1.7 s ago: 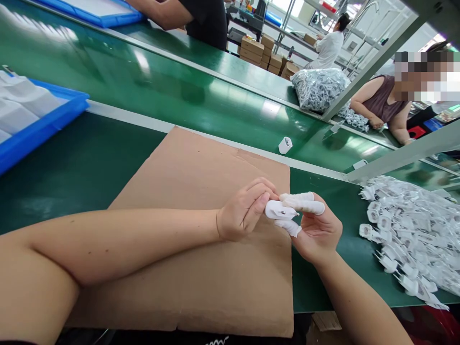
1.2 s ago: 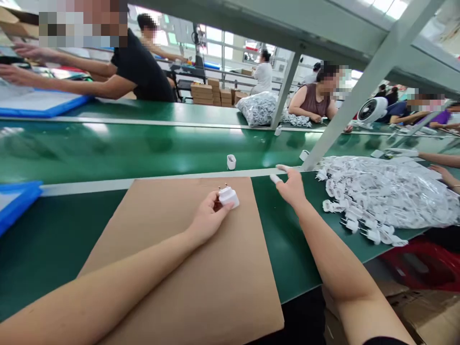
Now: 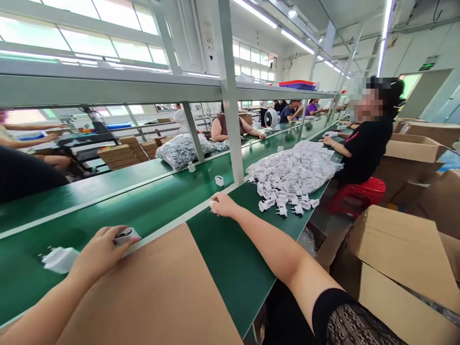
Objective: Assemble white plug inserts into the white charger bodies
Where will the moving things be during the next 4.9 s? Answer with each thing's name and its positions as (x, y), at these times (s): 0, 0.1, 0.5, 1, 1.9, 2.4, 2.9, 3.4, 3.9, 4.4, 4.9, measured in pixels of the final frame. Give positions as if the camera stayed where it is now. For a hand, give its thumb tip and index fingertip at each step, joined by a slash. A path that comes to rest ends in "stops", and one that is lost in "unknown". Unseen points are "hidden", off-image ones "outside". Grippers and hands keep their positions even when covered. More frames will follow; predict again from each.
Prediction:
white charger body: (126, 237) (133, 239) (154, 265) (137, 274) (113, 287) (127, 285) (137, 282) (109, 247) (62, 263) outside outside
white plug insert: (214, 205) (205, 211) (142, 245) (28, 313) (37, 318) (73, 310) (114, 287) (100, 244) (49, 260) outside outside
white charger body: (219, 180) (219, 180) (219, 180) (219, 180) (219, 180) (219, 180) (219, 180) (219, 180) (219, 180) (157, 234) (192, 252)
white plug insert: hidden hidden hidden hidden hidden hidden hidden (229, 207) (225, 203) (209, 212) (187, 238)
white plug insert: hidden hidden hidden hidden hidden hidden hidden (208, 222) (198, 219) stops
left hand: (138, 234)/(131, 231) (147, 237)/(137, 238) (179, 264)/(173, 252) (177, 263)/(174, 262) (176, 264)/(169, 270) (179, 264)/(177, 261) (179, 264)/(179, 259) (143, 238)/(138, 237) (122, 225)/(95, 209) (160, 240)/(163, 227) (188, 264)/(188, 255)
right hand: (209, 204)/(208, 204) (201, 212)/(200, 213) (184, 236)/(180, 223) (168, 253)/(163, 246) (186, 248)/(173, 255) (182, 247)/(173, 234) (261, 212)/(268, 205) (230, 211)/(226, 202) (223, 203)/(220, 202) (207, 213)/(207, 208) (186, 240)/(185, 232)

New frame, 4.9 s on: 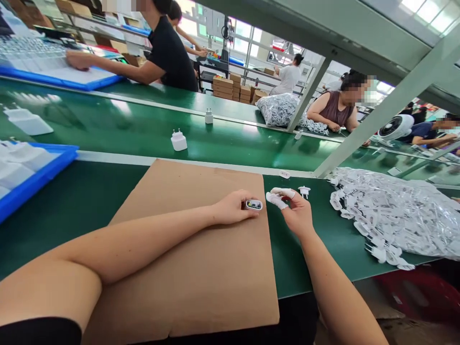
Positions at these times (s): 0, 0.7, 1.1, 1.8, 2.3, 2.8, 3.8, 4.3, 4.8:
white charger body: (254, 204) (242, 200) (239, 200) (245, 200) (245, 201) (248, 201) (244, 201) (247, 203) (248, 204)
white plug insert: (272, 196) (255, 202) (253, 202) (256, 203) (256, 202) (259, 195) (253, 202) stops
left hand: (259, 214)/(259, 207) (258, 213)/(252, 211) (258, 214)/(253, 210) (259, 214)/(252, 212) (258, 213)/(253, 211) (258, 214)/(252, 210) (256, 212)/(249, 211) (259, 214)/(253, 209) (257, 214)/(254, 209)
right hand: (272, 199)/(272, 191) (264, 205)/(251, 199) (267, 205)/(253, 200) (267, 208)/(259, 209) (264, 205)/(250, 199) (259, 193)/(257, 188) (262, 206)/(251, 202) (257, 203)/(248, 199) (259, 204)/(250, 200)

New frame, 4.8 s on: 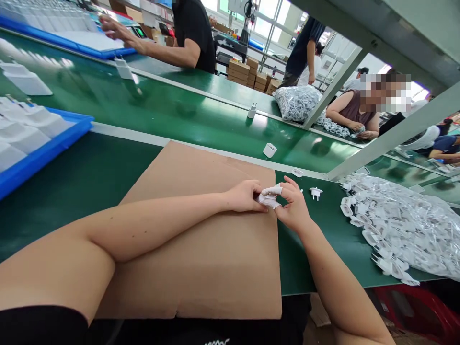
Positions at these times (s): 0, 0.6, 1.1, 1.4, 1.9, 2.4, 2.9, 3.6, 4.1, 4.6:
white charger body: (262, 199) (262, 199) (241, 168) (231, 170) (198, 155) stops
white plug insert: (267, 197) (267, 197) (243, 163) (232, 164) (204, 188) stops
white charger body: (270, 149) (270, 149) (270, 149) (270, 149) (270, 149) (247, 138) (266, 205) (254, 203) stops
white plug insert: (298, 172) (298, 172) (297, 172) (297, 171) (304, 177) (295, 185) (279, 191) (263, 205) (264, 205) (257, 200)
left hand: (269, 210)/(266, 205) (268, 211)/(263, 207) (253, 181)/(248, 171) (238, 177)/(235, 167) (209, 149)/(206, 127) (243, 147)/(236, 141) (266, 217)/(265, 200) (261, 212)/(259, 211) (261, 212)/(258, 212) (264, 210)/(258, 209)
right hand: (272, 200)/(264, 196) (268, 200)/(263, 197) (298, 177)/(298, 167) (295, 179)/(293, 172) (303, 178)/(304, 171) (306, 177)/(298, 182) (282, 194)/(281, 181) (265, 201)/(259, 197) (268, 200)/(261, 199) (271, 198)/(271, 188)

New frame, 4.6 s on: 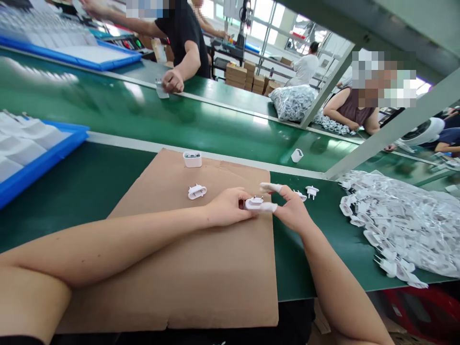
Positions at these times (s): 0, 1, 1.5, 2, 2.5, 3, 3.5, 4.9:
white charger body: (253, 205) (193, 134) stops
white plug insert: (255, 201) (192, 126) stops
white charger body: (297, 155) (297, 155) (290, 153) (268, 204) (258, 199) (256, 200) (255, 200) (263, 200)
white plug insert: (300, 196) (297, 195) (292, 198) (295, 190) (264, 194) (263, 192) (260, 196) (264, 195)
left hand: (257, 212)/(252, 211) (270, 150)/(259, 137) (280, 157)/(272, 157) (264, 211)/(262, 204) (263, 208)/(262, 203) (262, 208)/(260, 204) (262, 208)/(259, 206) (265, 204)/(262, 201)
right hand: (265, 199)/(264, 189) (287, 194)/(289, 192) (281, 198)/(281, 192) (289, 188)/(286, 185) (266, 196)/(265, 192) (267, 197)/(266, 189) (264, 197)/(260, 194) (273, 192)/(273, 179)

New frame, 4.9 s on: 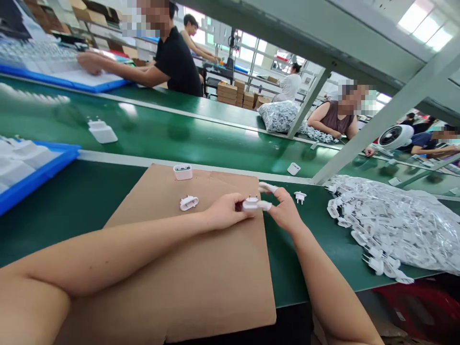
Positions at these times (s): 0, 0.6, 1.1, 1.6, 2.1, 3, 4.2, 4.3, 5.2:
white plug insert: (189, 202) (189, 202) (189, 202) (189, 202) (189, 202) (189, 202) (189, 202) (189, 202) (236, 212)
white charger body: (249, 206) (243, 157) (206, 153) (103, 143) stops
white plug insert: (251, 201) (248, 153) (205, 147) (95, 134) stops
white charger body: (293, 169) (293, 169) (293, 169) (283, 185) (267, 210) (245, 204) (235, 153) (208, 157) (208, 157)
white plug insert: (300, 196) (295, 195) (291, 194) (292, 193) (283, 190) (256, 205) (216, 144) (99, 121) (99, 121)
left hand: (253, 211)/(251, 208) (230, 160)/(227, 156) (237, 157)/(233, 129) (269, 172)/(274, 168) (259, 215)/(263, 197) (256, 215)/(254, 211) (221, 155)/(217, 145) (216, 153)/(211, 141) (236, 210)/(235, 201)
right hand: (261, 198)/(261, 186) (297, 194)/(302, 187) (289, 191)/(287, 193) (290, 193)/(287, 188) (279, 188)/(279, 186) (253, 205)/(251, 200) (254, 199)/(254, 190) (253, 199)/(254, 191) (237, 218)/(239, 202)

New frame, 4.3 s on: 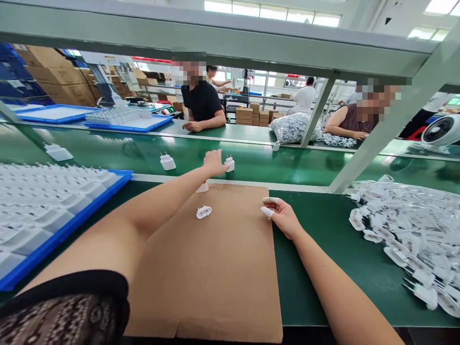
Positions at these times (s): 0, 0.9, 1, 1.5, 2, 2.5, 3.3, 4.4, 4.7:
white charger body: (202, 188) (202, 188) (202, 188) (215, 189) (252, 214) (249, 216) (250, 216) (253, 215) (254, 215)
white plug insert: (203, 212) (244, 222) (246, 218) (252, 221) (265, 203) (251, 214) (252, 212) stops
left hand: (229, 170)/(224, 160) (241, 219)/(242, 212) (227, 204)/(225, 192) (220, 197)/(218, 189) (254, 223)/(253, 216) (254, 221)/(253, 219) (254, 221)/(252, 220) (255, 224)/(258, 216) (252, 223)/(259, 215)
right hand: (260, 210)/(262, 202) (241, 227)/(246, 212) (245, 222)/(249, 209) (253, 221)/(248, 217) (262, 207)/(265, 201) (252, 212)/(246, 206) (255, 211)/(246, 212) (249, 214)/(254, 203) (250, 217)/(251, 208)

